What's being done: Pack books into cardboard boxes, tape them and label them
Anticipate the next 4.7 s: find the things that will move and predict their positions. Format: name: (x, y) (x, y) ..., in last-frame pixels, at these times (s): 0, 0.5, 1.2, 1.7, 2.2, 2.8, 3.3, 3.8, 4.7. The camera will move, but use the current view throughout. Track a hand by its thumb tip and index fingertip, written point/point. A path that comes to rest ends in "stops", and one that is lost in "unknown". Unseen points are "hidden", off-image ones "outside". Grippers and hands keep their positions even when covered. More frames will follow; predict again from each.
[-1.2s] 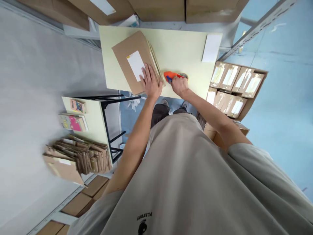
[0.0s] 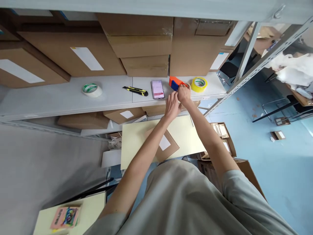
small brown cardboard box: (163, 144) (162, 141) (169, 136) (172, 136) (178, 124) stops
left hand: (180, 104)/(180, 92) (161, 121)/(157, 121) (157, 137)/(157, 140) (159, 137)/(158, 139) (169, 139)/(164, 137) (167, 128)/(167, 123) (182, 125)/(184, 122) (193, 120)/(197, 118) (196, 124)/(192, 118)
right hand: (178, 88)/(177, 87) (184, 137)/(181, 143) (191, 129)/(185, 133) (180, 131)/(183, 136) (188, 134)/(188, 131) (195, 127)/(192, 120) (196, 123)/(194, 125) (197, 114)/(196, 115) (192, 106)/(193, 108)

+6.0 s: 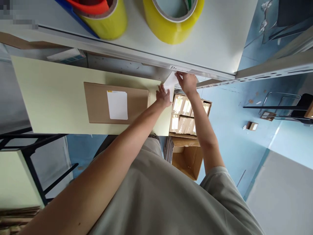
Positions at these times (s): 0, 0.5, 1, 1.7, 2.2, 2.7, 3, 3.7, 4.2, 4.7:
white adhesive label: (170, 84) (167, 93) (167, 94) (167, 95) (167, 111) (167, 111) (167, 111) (167, 111) (168, 111) (173, 121)
left hand: (175, 104)/(169, 89) (163, 90)/(163, 91) (162, 99)/(164, 92) (163, 97)/(163, 89) unknown
right hand: (176, 72)/(177, 74) (166, 95)/(167, 96) (163, 92)/(165, 84) (165, 89)/(165, 86) (165, 119)/(163, 120) (164, 121)/(160, 121) (164, 120)/(160, 120) (166, 122)/(162, 122) (167, 121)/(164, 120) (168, 124)/(166, 125)

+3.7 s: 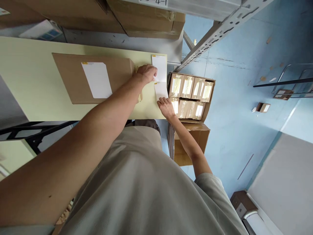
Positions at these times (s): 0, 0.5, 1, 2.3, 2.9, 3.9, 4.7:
white adhesive label: (161, 90) (161, 89) (164, 95) outside outside outside (23, 85)

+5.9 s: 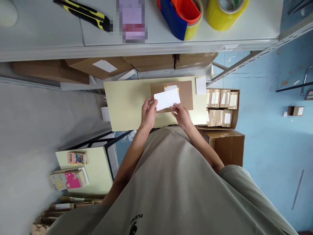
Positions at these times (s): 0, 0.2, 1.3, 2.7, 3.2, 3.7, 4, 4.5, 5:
white adhesive label: (167, 99) (169, 102) (172, 93) (171, 95) stops
left hand: (156, 99)/(155, 99) (159, 103)/(156, 102) (167, 105)/(166, 105) (166, 105)/(168, 107) (166, 106)/(167, 107) (166, 106)/(167, 107) (167, 106)/(168, 107) (167, 106)/(166, 106) (167, 106)/(163, 105)
right hand: (174, 101)/(175, 107) (175, 103)/(177, 107) (173, 89)/(179, 89) (175, 89)/(177, 89) (177, 86)/(178, 88) (173, 95)/(176, 94) (170, 91)/(173, 93) (167, 88)/(169, 90) (162, 82)/(165, 83)

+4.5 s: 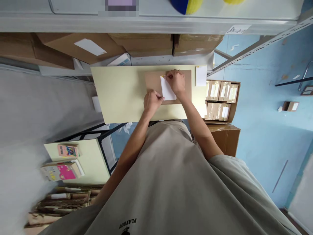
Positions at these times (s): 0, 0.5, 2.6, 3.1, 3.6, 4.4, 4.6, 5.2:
small brown cardboard box: (168, 87) (168, 87) (196, 120) (239, 99) (236, 94) stops
white adhesive label: (168, 88) (167, 88) (204, 109) (244, 94) (240, 94) stops
left hand: (163, 99)/(162, 98) (164, 98)/(160, 97) (191, 123)/(185, 118) (236, 98)/(230, 100) (222, 115)/(222, 113) (154, 134)/(155, 124) (104, 165)/(111, 149) (57, 201)/(64, 188)
right hand: (164, 78)/(166, 80) (158, 70)/(162, 71) (221, 133)/(215, 126) unknown

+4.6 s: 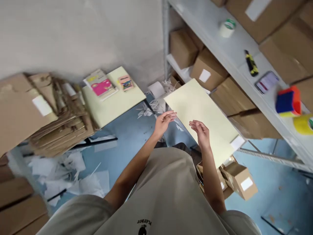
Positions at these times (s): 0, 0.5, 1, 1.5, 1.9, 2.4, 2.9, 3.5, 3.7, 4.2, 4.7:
books with pink and white cover: (99, 84) (99, 84) (99, 84) (99, 85) (101, 85) (90, 74) (84, 68) (128, 68) (151, 72) (191, 85) (188, 81)
left hand: (172, 114)/(173, 113) (108, 94)/(112, 95) (96, 93)/(98, 97) (103, 95)/(99, 93) (100, 94)/(96, 93) (71, 78)/(84, 83) (58, 70)/(76, 78) (113, 72)/(120, 75) (139, 73)/(143, 78) (184, 83)/(183, 88) (189, 84)/(186, 87)
right hand: (196, 122)/(192, 122) (133, 83)/(136, 89) (111, 73)/(117, 81) (102, 91)/(107, 89) (106, 91)/(109, 91) (90, 73)/(100, 81) (71, 56)/(87, 66) (123, 64)/(131, 68) (153, 70)/(156, 73) (201, 86)/(196, 89) (197, 84)/(199, 81)

